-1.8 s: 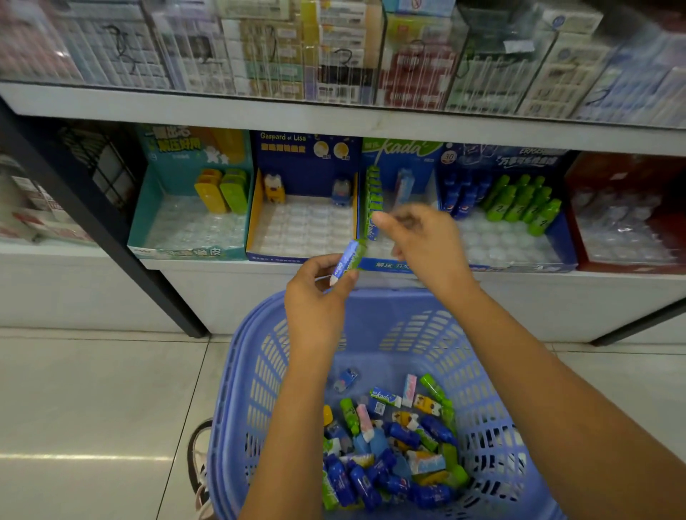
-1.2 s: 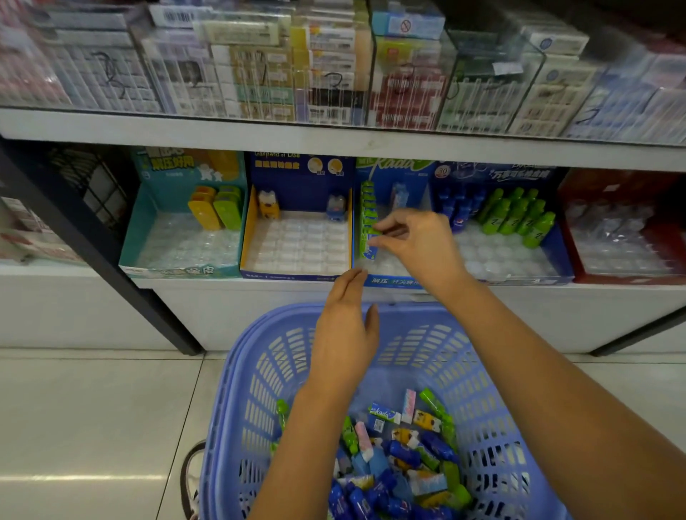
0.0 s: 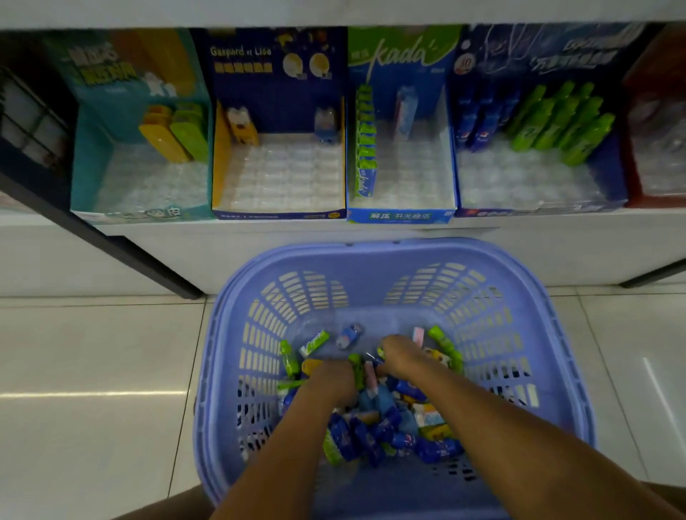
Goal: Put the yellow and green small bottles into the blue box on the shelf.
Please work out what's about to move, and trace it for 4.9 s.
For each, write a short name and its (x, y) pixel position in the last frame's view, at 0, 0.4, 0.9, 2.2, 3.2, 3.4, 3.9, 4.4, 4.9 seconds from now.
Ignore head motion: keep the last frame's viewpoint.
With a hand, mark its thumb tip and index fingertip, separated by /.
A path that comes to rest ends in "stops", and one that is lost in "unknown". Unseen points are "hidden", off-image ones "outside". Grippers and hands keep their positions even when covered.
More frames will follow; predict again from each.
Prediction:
green Kada eraser pack: (375, 355) (388, 317) (431, 288) (366, 191) stops
blue cartoon eraser with clear cap: hidden hidden (376, 273) (338, 219) (302, 125) (304, 131) (297, 127) stops
pink and blue eraser pack: (371, 376) (371, 376) (371, 376) (371, 376) (371, 376) (371, 376) (371, 376) (373, 367) (389, 328)
small green bottle: (357, 371) (357, 371) (357, 371) (357, 371) (357, 371) (357, 371) (357, 371) (355, 354) (353, 338)
left hand: (350, 386)/(350, 385) (370, 328)/(370, 347) (376, 265)/(389, 270) (349, 229)/(337, 221) (316, 228)/(286, 184) (315, 230)/(287, 186) (342, 309)/(336, 325) (357, 377)/(356, 361) (348, 343)/(347, 348)
right hand: (381, 364)/(389, 365) (373, 335)/(390, 333) (403, 293)/(413, 270) (358, 185)/(370, 146) (307, 112)/(302, 104) (303, 109)/(305, 83) (377, 304)/(384, 311) (371, 348)/(379, 354) (381, 320)/(382, 331)

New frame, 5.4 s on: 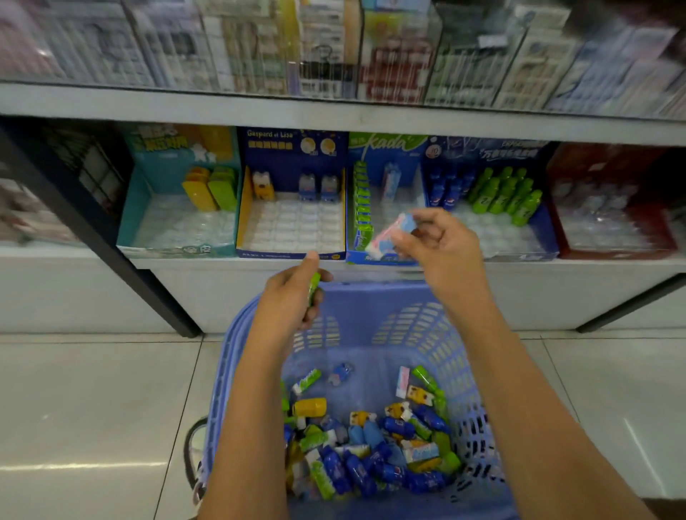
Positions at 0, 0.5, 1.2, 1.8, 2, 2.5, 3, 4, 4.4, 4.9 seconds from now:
pink and blue eraser pack: (390, 236) (393, 184) (392, 192) stops
small green bottle: (313, 287) (325, 278) (362, 279) (445, 236) (479, 223) (522, 197) (510, 209) stops
left hand: (312, 250)/(330, 277) (318, 250)/(343, 254) (360, 263)/(378, 263) (449, 241)/(457, 236) (479, 233)/(494, 223) (499, 268)/(487, 233) (489, 275)/(485, 234) (363, 449)/(354, 444) (361, 435)/(354, 434) (403, 418)/(398, 400)
right hand: (396, 233)/(402, 220) (399, 179)/(402, 172) (381, 263)/(369, 246) (445, 258)/(456, 224) (486, 216)/(486, 197) (525, 188)/(527, 176) (512, 205)/(511, 190) (429, 390)/(419, 376) (438, 404)/(441, 409) (447, 418)/(450, 419)

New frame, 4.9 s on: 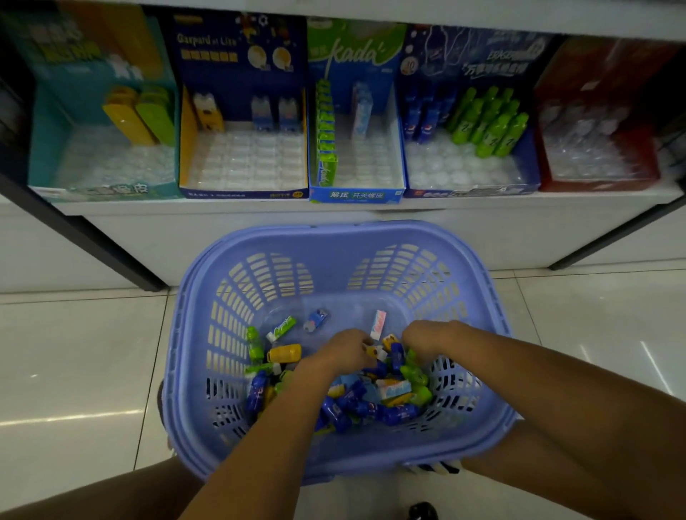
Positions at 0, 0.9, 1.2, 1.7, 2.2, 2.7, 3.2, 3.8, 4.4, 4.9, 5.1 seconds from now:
small green bottle: hidden (396, 332) (408, 286) (468, 218) (491, 169) (475, 136) stops
small green bottle: hidden hidden hidden (416, 258) (455, 176) (438, 174) (459, 168) (464, 165) (521, 142) (520, 150) (522, 150)
left hand: (377, 359)/(373, 343) (391, 376)/(375, 369) (392, 363)/(380, 369) (414, 237)/(423, 250) (480, 163)/(486, 178) (434, 158)/(461, 163) (464, 175)/(467, 157) (475, 174)/(471, 145) (475, 210)/(477, 165) (475, 208)/(477, 171) (384, 293)/(383, 285)
right hand: (421, 357)/(423, 357) (408, 346)/(414, 335) (408, 284)/(399, 276) (471, 184)/(494, 201) (497, 141)/(494, 142) (474, 121)/(478, 112) (472, 129)/(477, 114) (480, 154)/(476, 149) (524, 140)/(522, 121) (524, 149)/(528, 124) (433, 237)/(436, 224)

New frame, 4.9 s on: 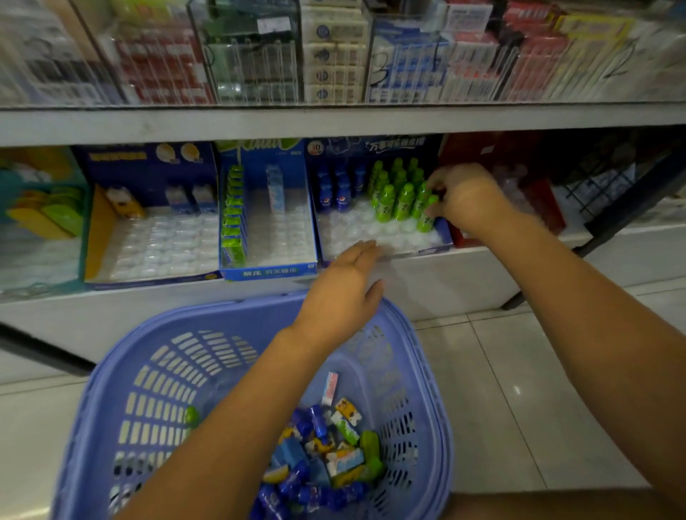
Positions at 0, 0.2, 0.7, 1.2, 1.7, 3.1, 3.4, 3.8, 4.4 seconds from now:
small dark blue bottle: (318, 421) (318, 421) (295, 415) (309, 418) (334, 321) (362, 191) stops
small dark blue bottle: (302, 422) (302, 422) (286, 406) (272, 392) (295, 381) (337, 264) (334, 249) (333, 225) (332, 199)
left hand: (382, 277)/(381, 240) (316, 364)/(318, 353) (278, 466)/(269, 474) (267, 404)/(265, 389) (304, 374)/(302, 383) (329, 227)/(363, 250) (327, 227)/(348, 229) (317, 219)/(327, 214) (333, 270)/(324, 234)
right hand: (430, 213)/(432, 189) (350, 306)/(354, 292) (288, 434)/(310, 425) (310, 417)/(320, 418) (339, 313)/(315, 311) (357, 188)/(358, 171) (360, 191)/(359, 171) (361, 213)/(354, 214) (333, 191)/(335, 174)

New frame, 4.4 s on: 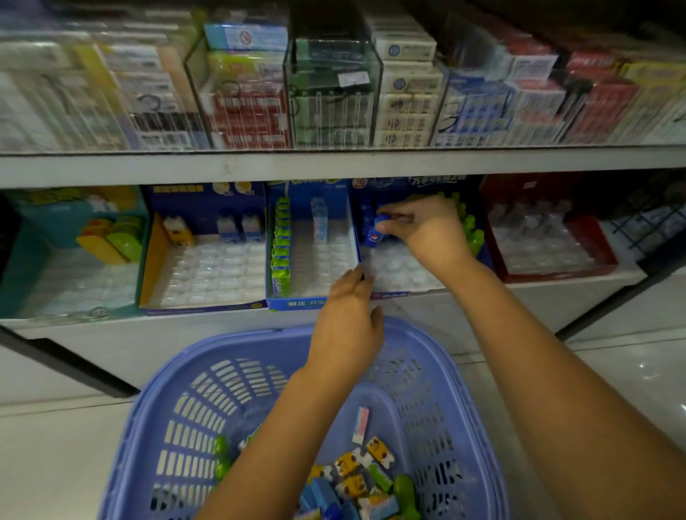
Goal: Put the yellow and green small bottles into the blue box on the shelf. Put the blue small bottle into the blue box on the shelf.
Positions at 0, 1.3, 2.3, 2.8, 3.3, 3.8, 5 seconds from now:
yellow cartoon eraser with white top: (379, 452) hidden (309, 372) (202, 227) (203, 229) hidden hidden
yellow cartoon eraser with white top: (320, 473) hidden (249, 378) (156, 337) (144, 308) (166, 255) (170, 239)
left hand: (377, 301)/(368, 265) (313, 465)/(313, 462) (295, 369)/(267, 393) (169, 326)/(188, 326) (166, 312)/(160, 303) (177, 298)/(166, 272) (196, 314)/(186, 286)
right hand: (379, 223)/(380, 206) (335, 448)/(379, 422) (278, 402)/(291, 369) (206, 217)/(208, 203) (202, 215)/(204, 209) (178, 237)/(172, 229) (169, 223)/(174, 218)

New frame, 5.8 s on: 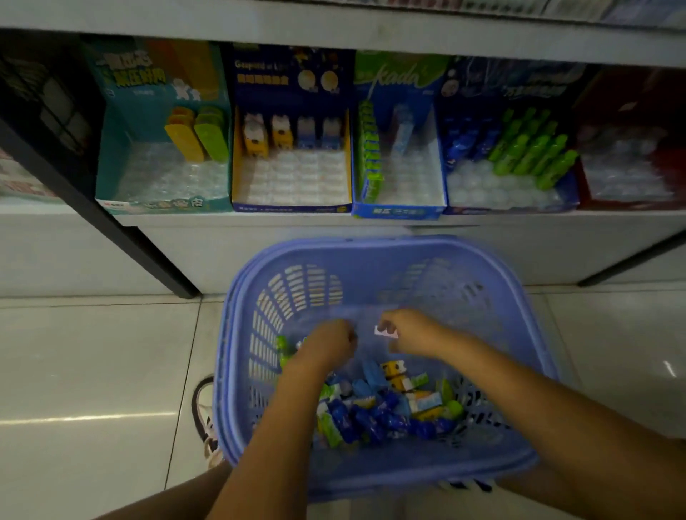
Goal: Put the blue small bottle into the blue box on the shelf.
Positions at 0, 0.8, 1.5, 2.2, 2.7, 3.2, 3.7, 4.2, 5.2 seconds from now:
yellow cartoon eraser with white top: (393, 369) (397, 373) (373, 271) (281, 137) stops
yellow cartoon eraser with white top: hidden hidden (323, 232) (257, 202) (260, 202) (269, 125) (256, 144) stops
light blue flat eraser case: (373, 373) (373, 373) (373, 373) (373, 373) (373, 373) (373, 373) (373, 373) (373, 373) (436, 287)
left hand: (347, 340)/(345, 348) (362, 369)/(363, 360) (311, 212)/(319, 221) (259, 202)/(256, 186) (259, 201)/(255, 197) (296, 218)/(277, 188) (296, 218)/(277, 185) (340, 301)/(334, 320) (370, 311)/(364, 324)
right hand: (387, 341)/(381, 328) (403, 386)/(410, 377) (375, 283)/(361, 246) (283, 134)/(280, 119) (274, 122)/(258, 117) (265, 118)/(262, 106) (252, 141)/(254, 135) (385, 318)/(388, 313) (424, 288)/(408, 282)

